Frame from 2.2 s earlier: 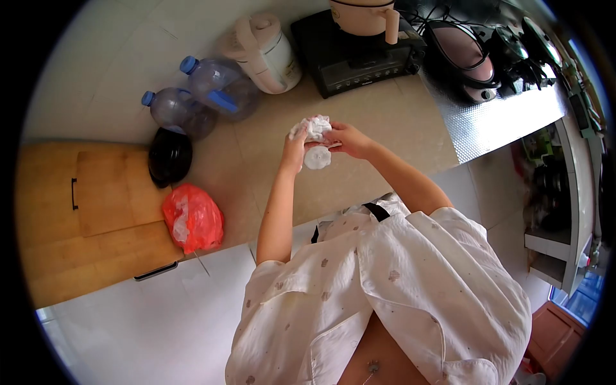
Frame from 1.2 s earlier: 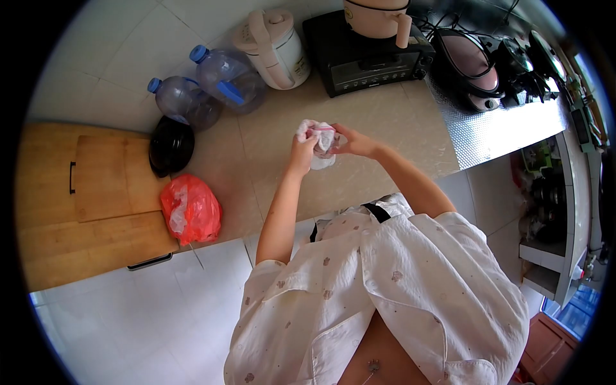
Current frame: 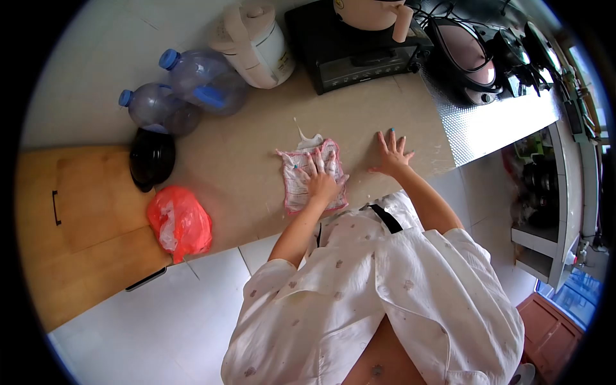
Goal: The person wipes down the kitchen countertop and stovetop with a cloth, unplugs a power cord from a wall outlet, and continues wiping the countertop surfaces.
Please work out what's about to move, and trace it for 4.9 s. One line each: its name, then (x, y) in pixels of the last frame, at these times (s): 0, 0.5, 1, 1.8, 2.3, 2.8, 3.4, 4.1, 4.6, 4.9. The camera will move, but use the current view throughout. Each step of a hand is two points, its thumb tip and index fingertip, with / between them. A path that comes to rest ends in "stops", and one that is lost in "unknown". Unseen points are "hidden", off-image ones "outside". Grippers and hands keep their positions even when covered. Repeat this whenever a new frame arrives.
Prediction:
white cloth with pink trim: (313, 177) (294, 133) (264, 135) (299, 165) (365, 164) (277, 201) (287, 197) (272, 169) (263, 151) (249, 171)
left hand: (341, 174)/(328, 154) (320, 115)/(299, 102) (287, 116)/(267, 108) (332, 169)/(314, 145) (394, 176)/(388, 153) (299, 172)/(275, 170) (312, 194)/(292, 183) unknown
right hand: (368, 171)/(379, 134) (369, 175)/(378, 132) (370, 175)/(378, 130) (373, 170)/(376, 130) (418, 169)/(405, 135) (421, 179)/(407, 136) unknown

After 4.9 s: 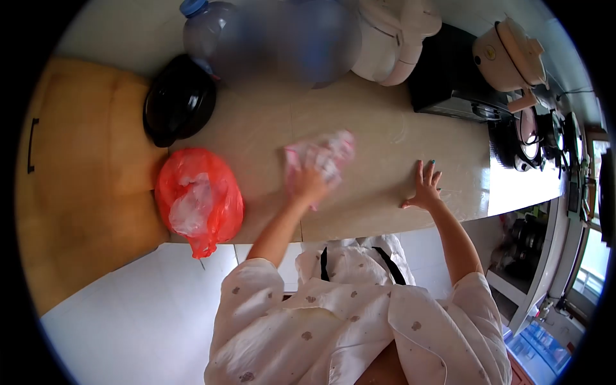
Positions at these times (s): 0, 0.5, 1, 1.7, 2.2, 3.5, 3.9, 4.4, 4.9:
white cloth with pink trim: (319, 164) (376, 164) (352, 142) (361, 171) (394, 171) (329, 148) (268, 141) (400, 154) (244, 124)
left hand: (336, 178)/(330, 154) (382, 178)/(386, 167) (360, 143)/(355, 121) (373, 191)/(375, 166) (401, 188)/(404, 166) (349, 158)/(342, 140) (284, 138)/(264, 127) (411, 175)/(414, 157) (262, 111)/(241, 106)

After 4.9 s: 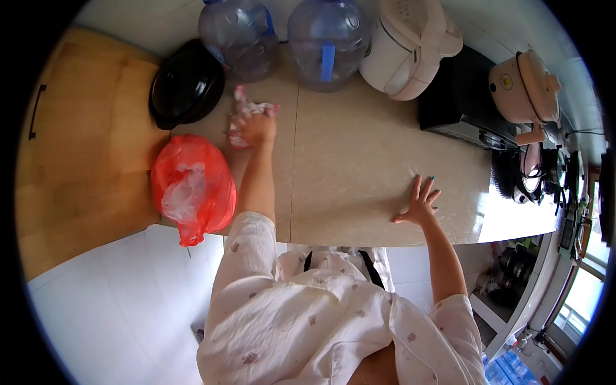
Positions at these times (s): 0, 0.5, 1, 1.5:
white cloth with pink trim: (248, 117) (280, 159) (265, 178) (360, 196)
left hand: (268, 106)/(248, 99) (301, 168)/(292, 144) (284, 182)/(271, 162) (380, 216)/(381, 189)

